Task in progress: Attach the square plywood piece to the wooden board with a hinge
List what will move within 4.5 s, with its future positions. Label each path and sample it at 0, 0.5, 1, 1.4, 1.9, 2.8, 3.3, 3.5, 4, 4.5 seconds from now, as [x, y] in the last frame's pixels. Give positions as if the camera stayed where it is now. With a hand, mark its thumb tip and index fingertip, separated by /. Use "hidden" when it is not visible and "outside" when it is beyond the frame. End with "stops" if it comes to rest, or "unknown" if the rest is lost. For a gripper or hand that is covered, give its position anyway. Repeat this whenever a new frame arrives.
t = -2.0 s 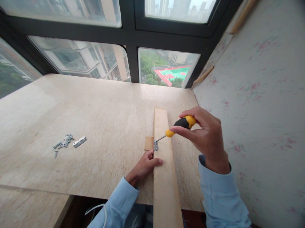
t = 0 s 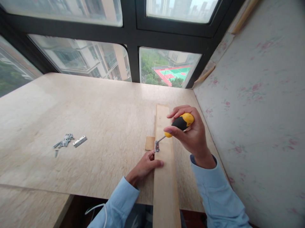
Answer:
yellow and black screwdriver: [177, 125] [172, 127] [176, 127] [173, 128] [179, 132] [174, 128] [177, 127] [172, 126] [173, 129] [171, 125]
right hand: [164, 132]/[176, 118] [177, 135]/[170, 111] [163, 137]/[175, 116] [182, 134]/[171, 116] [163, 139]/[180, 124] [173, 137]/[175, 112] [174, 140]/[171, 115] [177, 132]/[170, 113] [170, 141]/[174, 120] [166, 132]/[169, 110]

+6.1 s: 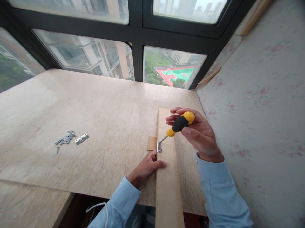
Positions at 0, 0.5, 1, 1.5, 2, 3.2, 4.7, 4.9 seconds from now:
yellow and black screwdriver: [178, 125] [182, 129] [183, 129] [180, 130] [184, 130] [182, 130] stops
right hand: [183, 129]/[178, 113] [171, 138]/[188, 119] [181, 141]/[182, 121] [184, 137]/[178, 120] [169, 141]/[187, 123] [177, 139]/[188, 121] [171, 134]/[186, 122] [176, 136]/[179, 120]

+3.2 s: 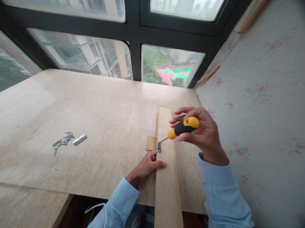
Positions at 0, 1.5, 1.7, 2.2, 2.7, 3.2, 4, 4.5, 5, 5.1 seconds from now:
yellow and black screwdriver: [180, 129] [182, 129] [179, 129] [180, 134] [180, 130] [183, 135] [182, 132] [184, 124] [183, 130] [184, 129]
right hand: [176, 139]/[186, 120] [169, 133]/[185, 121] [175, 136]/[177, 119] [179, 146]/[176, 124] [163, 141]/[179, 123] [189, 148]/[178, 119] [193, 143]/[181, 112] [174, 129]/[193, 117] [189, 139]/[186, 111] [184, 138]/[189, 116]

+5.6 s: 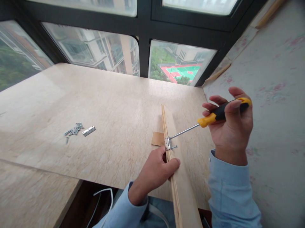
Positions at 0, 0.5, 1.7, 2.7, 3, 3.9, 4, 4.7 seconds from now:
yellow and black screwdriver: [216, 115] [225, 111] [192, 124] [192, 122] [192, 123] [195, 133] [195, 133] [195, 136]
long wooden board: [177, 165] [178, 161] [170, 162] [168, 162] [168, 163] [168, 163] stops
small metal hinge with screws: [168, 144] [168, 139] [163, 142] stops
left hand: [176, 161]/[176, 161] [177, 157]/[176, 157] [168, 158]/[171, 149] [166, 156]/[168, 150] [166, 156]/[168, 149] [166, 156]/[169, 150] [166, 157]/[169, 151] [170, 157]/[170, 144]
right hand: [231, 100]/[231, 94] [245, 108]/[239, 88] [192, 134]/[190, 113] [193, 129]/[191, 110] [193, 130]/[190, 111] [196, 141]/[189, 123] [196, 143]/[190, 123] [193, 148]/[190, 128]

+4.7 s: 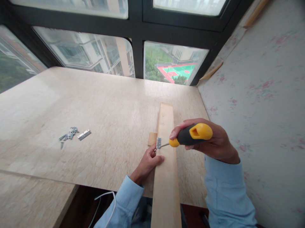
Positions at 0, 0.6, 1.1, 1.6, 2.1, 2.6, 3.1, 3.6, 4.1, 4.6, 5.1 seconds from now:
yellow and black screwdriver: [185, 136] [180, 121] [178, 122] [186, 128] [184, 129] [186, 129] [187, 135] [186, 134] [184, 130] [178, 134] [179, 128]
right hand: [184, 149]/[179, 129] [165, 132]/[177, 112] [186, 129]/[177, 109] [185, 147]/[185, 107] [181, 146]/[186, 119] [192, 148]/[179, 105] [176, 159]/[187, 129] [189, 146]/[186, 106] [165, 143]/[184, 117] [177, 150]/[177, 120] [183, 141]/[177, 106]

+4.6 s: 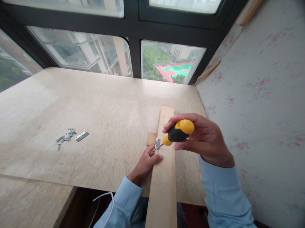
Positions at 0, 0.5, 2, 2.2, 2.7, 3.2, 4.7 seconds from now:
yellow and black screwdriver: [175, 134] [175, 128] [178, 133] [177, 131] [178, 138] [180, 128] [171, 127]
right hand: [174, 150]/[173, 120] [179, 141]/[174, 106] [182, 146]/[178, 117] [175, 154]/[183, 120] [180, 156]/[177, 128] [184, 146]/[178, 104] [175, 137]/[173, 106]

